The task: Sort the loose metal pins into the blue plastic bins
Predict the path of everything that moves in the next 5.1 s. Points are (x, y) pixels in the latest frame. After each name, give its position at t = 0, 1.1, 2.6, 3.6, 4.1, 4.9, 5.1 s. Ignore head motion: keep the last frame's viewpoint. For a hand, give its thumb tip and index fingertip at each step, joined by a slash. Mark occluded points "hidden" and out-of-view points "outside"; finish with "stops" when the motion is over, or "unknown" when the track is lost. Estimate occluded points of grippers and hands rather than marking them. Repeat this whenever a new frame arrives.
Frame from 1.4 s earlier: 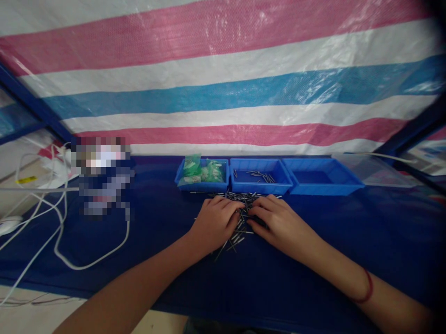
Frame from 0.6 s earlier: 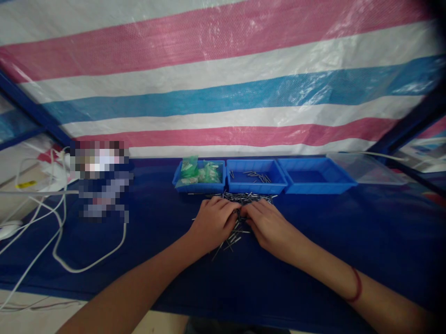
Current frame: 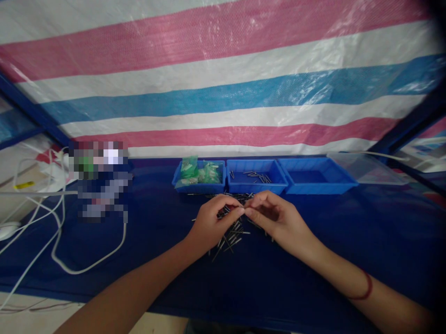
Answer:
metal pin: (245, 208) (255, 185) hidden hidden hidden hidden hidden
left hand: (242, 210)/(241, 211) (242, 212)/(241, 194) (243, 214)/(241, 212) (242, 209)/(244, 208) (244, 211)/(247, 219) (239, 217)/(246, 213) (239, 216)/(245, 212)
right hand: (248, 211)/(251, 210) (258, 191)/(257, 190) (249, 207)/(251, 208) (252, 208)/(253, 209) (252, 216)/(250, 213) (261, 217)/(260, 220) (257, 222)/(258, 222)

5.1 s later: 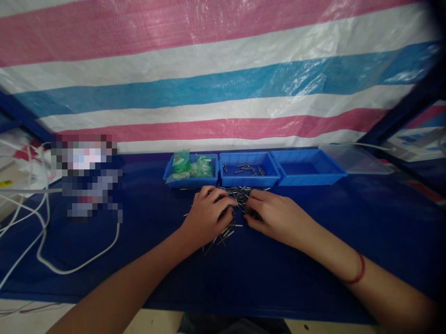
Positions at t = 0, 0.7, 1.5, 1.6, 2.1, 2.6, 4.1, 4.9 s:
metal pin: hidden hidden (235, 198) (235, 199) (234, 200) (248, 177) hidden hidden
left hand: (231, 210)/(237, 206) (232, 210)/(238, 205) (232, 203)/(231, 200) (231, 204)/(230, 200) (227, 201)/(233, 195) (230, 202)/(237, 190) (234, 205)/(234, 203) (235, 205)/(238, 205)
right hand: (249, 215)/(250, 215) (243, 208)/(242, 211) (237, 200)/(236, 204) (236, 202)/(235, 207) (239, 210)/(237, 205) (251, 184)/(251, 183) (240, 210)/(242, 209) (245, 204)/(245, 203)

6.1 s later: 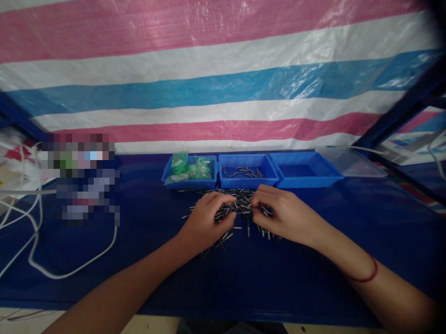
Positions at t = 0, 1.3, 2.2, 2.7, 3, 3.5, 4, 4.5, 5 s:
metal pin: hidden hidden hidden (245, 210) (239, 212) (237, 209) (240, 208) (256, 177) hidden
left hand: (234, 215)/(236, 202) (235, 210)/(240, 201) (234, 212)/(241, 204) (238, 218)/(242, 207) (238, 216)/(238, 214) (235, 213)/(237, 210) (234, 212)/(236, 209) (235, 212)/(236, 197) (233, 215)/(240, 207)
right hand: (255, 213)/(255, 215) (253, 195)/(251, 193) (263, 225)/(253, 220) (253, 212)/(249, 215) (245, 215)/(242, 215) (243, 215)/(238, 216) (242, 215)/(243, 214) (254, 185)/(257, 179) (256, 218)/(256, 220)

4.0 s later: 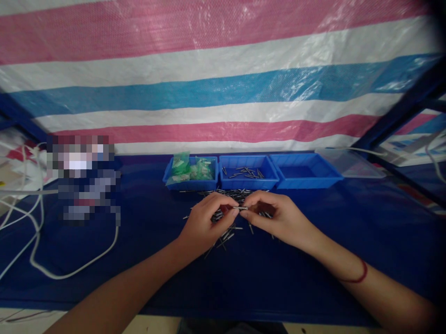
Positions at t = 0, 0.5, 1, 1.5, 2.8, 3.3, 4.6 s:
metal pin: (241, 208) (257, 177) hidden hidden hidden hidden hidden
left hand: (236, 211)/(237, 209) (236, 212)/(238, 197) (235, 214)/(242, 207) (232, 216)/(230, 203) (236, 223)/(239, 209) (235, 222)/(235, 208) (236, 219)/(237, 203)
right hand: (243, 215)/(245, 214) (256, 185)/(258, 180) (257, 218)/(257, 220) (246, 210)/(235, 203) (247, 205)/(243, 206) (246, 205)/(244, 207) (246, 204)/(241, 205)

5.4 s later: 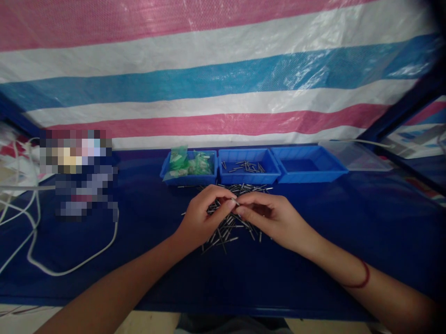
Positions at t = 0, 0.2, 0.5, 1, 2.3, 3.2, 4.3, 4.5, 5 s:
left hand: (232, 203)/(234, 202) (232, 206)/(236, 202) (232, 204)/(236, 204) (231, 205)/(236, 191) (233, 208)/(240, 202) (232, 210)/(238, 206) (236, 211)/(233, 208) (232, 205)/(231, 205) (230, 203)/(232, 200)
right hand: (238, 212)/(233, 210) (242, 208)/(241, 204) (247, 210)/(244, 200) (255, 182)/(250, 176) (244, 206)/(240, 207) (248, 208)/(244, 209) (242, 210)/(231, 209) (245, 207)/(236, 203) (241, 208)/(235, 209)

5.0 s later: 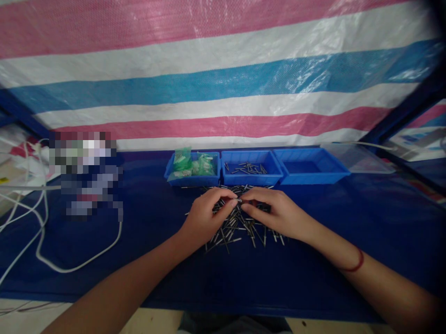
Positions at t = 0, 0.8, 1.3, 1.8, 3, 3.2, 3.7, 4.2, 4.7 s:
metal pin: (240, 200) (242, 199) (260, 167) hidden hidden hidden hidden hidden hidden
metal pin: hidden hidden hidden hidden (239, 201) (240, 202) (241, 201) (255, 176) hidden
left hand: (234, 203)/(236, 200) (234, 202)/(237, 201) (235, 204)/(236, 184) (249, 239)/(238, 199) (237, 207)/(235, 200) (239, 208)/(238, 206) (235, 204)/(237, 203) (235, 205)/(239, 188) (233, 263)/(231, 200)
right hand: (245, 207)/(239, 209) (247, 207)/(248, 204) (261, 176)/(258, 170) (245, 209)/(242, 206) (244, 202)/(243, 205) (242, 205)/(240, 210) (245, 210)/(243, 206) (255, 185)/(252, 180) (280, 224)/(277, 214)

